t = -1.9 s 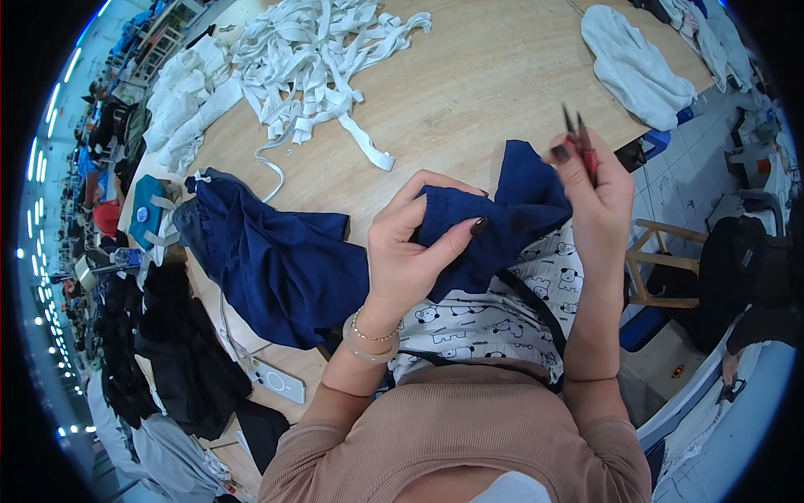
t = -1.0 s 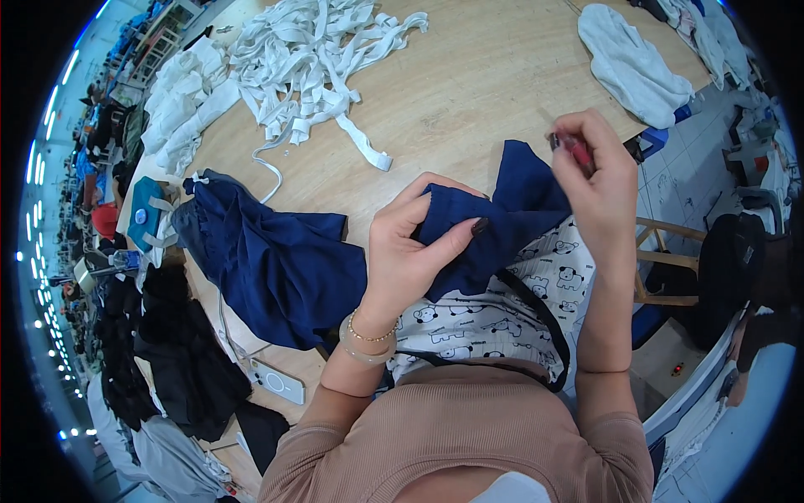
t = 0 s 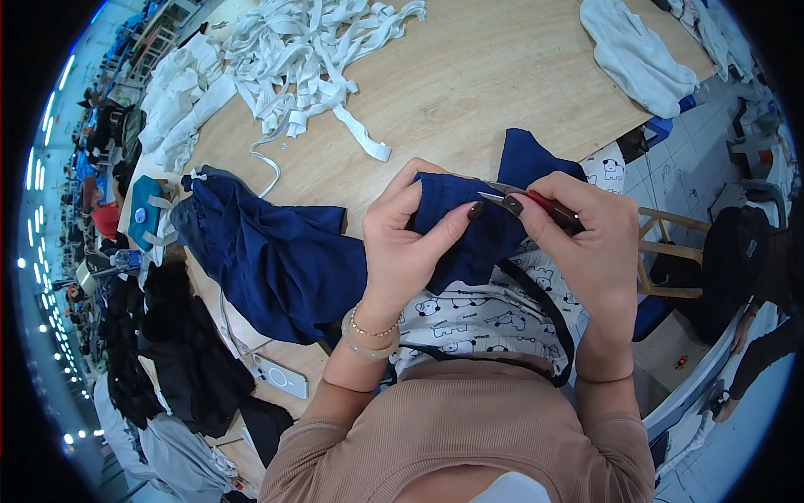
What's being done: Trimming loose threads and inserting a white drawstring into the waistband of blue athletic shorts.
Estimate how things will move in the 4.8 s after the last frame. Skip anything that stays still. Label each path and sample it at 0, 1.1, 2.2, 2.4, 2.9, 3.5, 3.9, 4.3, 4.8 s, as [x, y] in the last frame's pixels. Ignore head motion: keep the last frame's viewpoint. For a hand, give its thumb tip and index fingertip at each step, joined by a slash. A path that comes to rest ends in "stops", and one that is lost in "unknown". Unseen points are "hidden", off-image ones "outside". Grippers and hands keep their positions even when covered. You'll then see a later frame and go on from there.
red-handled thread snips: [530, 201] [522, 202] [523, 202] [521, 202] [508, 205] [535, 181] [544, 213] stops
left hand: [470, 211]/[466, 194] [467, 210]/[466, 189] [469, 210]/[468, 189] [470, 212]/[469, 191] [474, 217]/[474, 194] [483, 228]/[479, 203] [471, 221]/[474, 200] stops
right hand: [519, 204]/[532, 201] [514, 205]/[516, 205] [511, 203]/[512, 203] [510, 204]/[508, 204] [508, 199]/[498, 206] [545, 169]/[531, 184] [533, 211]/[539, 210] stops

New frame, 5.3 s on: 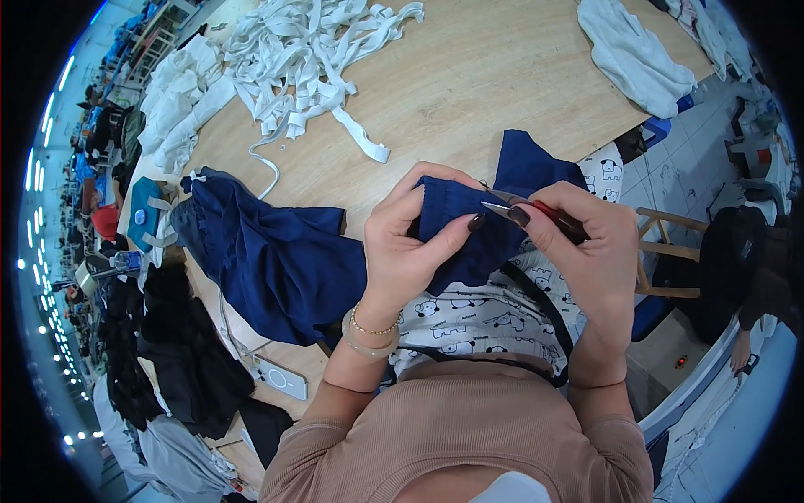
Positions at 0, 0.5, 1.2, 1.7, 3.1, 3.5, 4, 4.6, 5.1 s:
red-handled thread snips: [534, 211] [527, 212] [527, 208] [513, 207] [555, 168] [523, 157] [636, 137] [543, 215] [532, 210]
right hand: [524, 212]/[530, 211] [516, 211]/[516, 214] [516, 208]/[518, 212] [515, 195]/[504, 204] [509, 181]/[512, 164] [488, 169]/[494, 168] [590, 135]/[574, 127] [535, 217]/[537, 219] [521, 211]/[523, 214]

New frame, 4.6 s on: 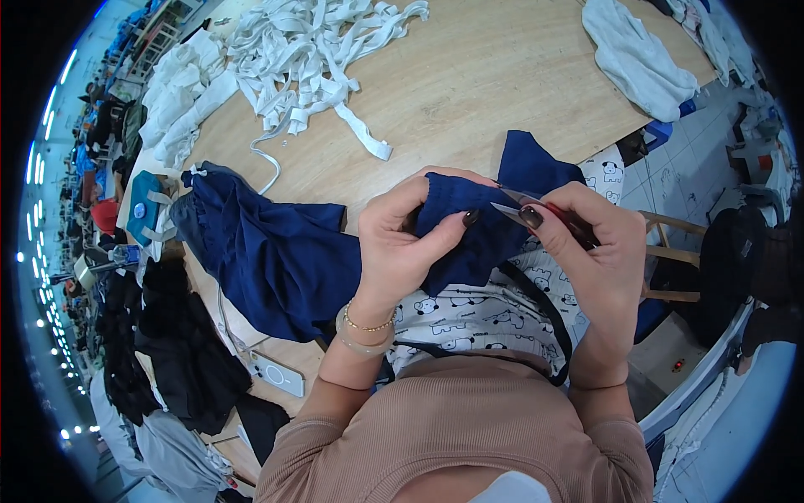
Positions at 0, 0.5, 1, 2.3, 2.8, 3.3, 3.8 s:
red-handled thread snips: [545, 214] [534, 209] [541, 207] [531, 205] stops
right hand: [537, 215]/[539, 218] [524, 210]/[525, 212] [532, 201]/[534, 205] [519, 209]/[521, 208] stops

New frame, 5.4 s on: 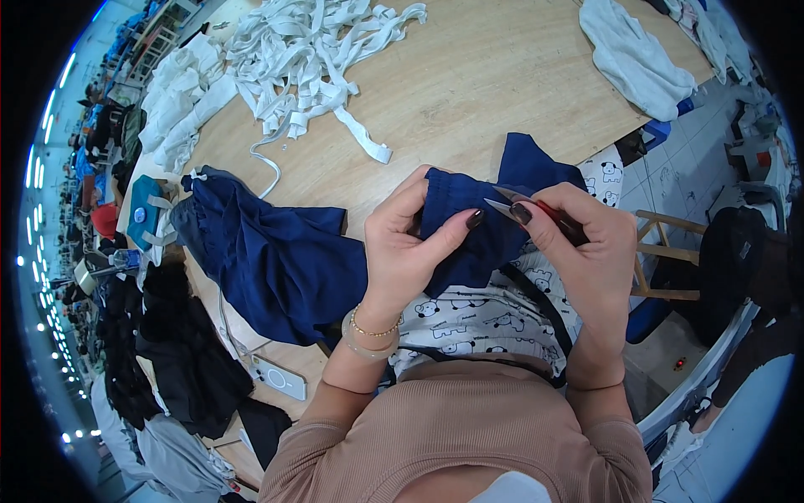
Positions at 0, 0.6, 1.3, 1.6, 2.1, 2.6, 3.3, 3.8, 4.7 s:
red-handled thread snips: [536, 210] [530, 208] [531, 207] [528, 205] [523, 207] [566, 177] [569, 175] [569, 189] [534, 199]
right hand: [526, 211]/[528, 210] [519, 212]/[522, 209] [522, 211]/[523, 209] [518, 211]/[522, 209] [514, 209]/[514, 207] [542, 193]/[544, 167] [528, 169]/[523, 160] [535, 183]/[531, 162] [498, 204]/[500, 173]

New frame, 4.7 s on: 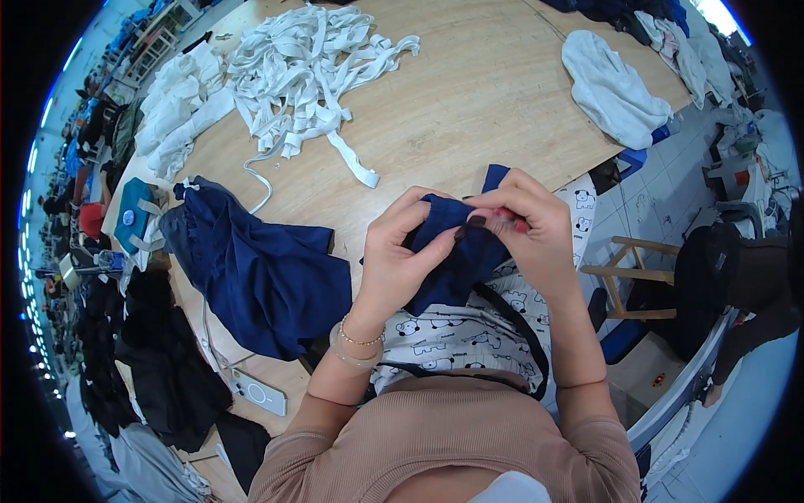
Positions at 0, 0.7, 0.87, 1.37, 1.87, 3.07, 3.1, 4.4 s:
navy blue athletic shorts: [460, 251] [458, 235] [474, 230] [493, 233] [455, 251] [438, 224] [436, 220] [443, 177]
red-handled thread snips: [509, 220] [474, 229] [557, 182] [618, 158] [517, 229] [507, 188] [500, 185] [512, 88]
left hand: [456, 235]/[451, 225] [429, 174]/[444, 179] [445, 199]/[454, 185] [465, 205]/[477, 168] [467, 187]/[476, 158] [377, 88]/[442, 108] [366, 84]/[431, 101] [402, 108]/outside
right hand: [477, 225]/[479, 197] [468, 224]/[486, 200] [541, 177]/[544, 171] [592, 153]/[577, 161] [493, 227]/[493, 202] [496, 205]/[490, 186] [498, 195]/[493, 179] [480, 105]/[481, 100]

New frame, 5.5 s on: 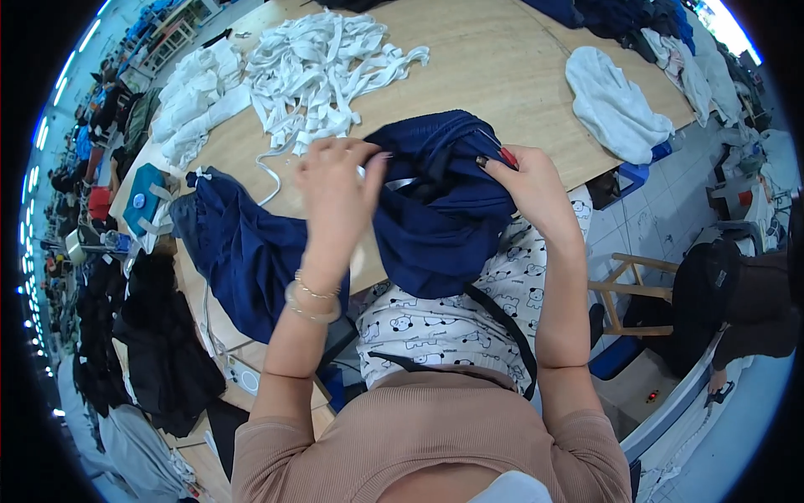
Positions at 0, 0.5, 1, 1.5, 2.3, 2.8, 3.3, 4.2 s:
navy blue athletic shorts: [440, 204] [447, 213] [452, 219] [437, 207] [501, 195] [478, 102] [307, 59] [396, 219]
red-handled thread snips: [502, 153] [518, 166] [518, 168] [556, 141] [548, 120] [511, 125] [509, 123] [468, 153]
left hand: [385, 162]/[374, 154] [380, 155]/[397, 154] [398, 160]/[409, 168] [327, 173]/[337, 183] [435, 220]/[441, 188] [476, 138]/[466, 110] [371, 84]/[352, 70] [353, 191]/[360, 194]
right hand: [486, 165]/[496, 172] [493, 175]/[501, 187] [498, 185]/[509, 195] [537, 151]/[536, 158] [533, 129]/[529, 134] [470, 133]/[480, 117] [463, 131]/[471, 107] [458, 158]/[465, 160]

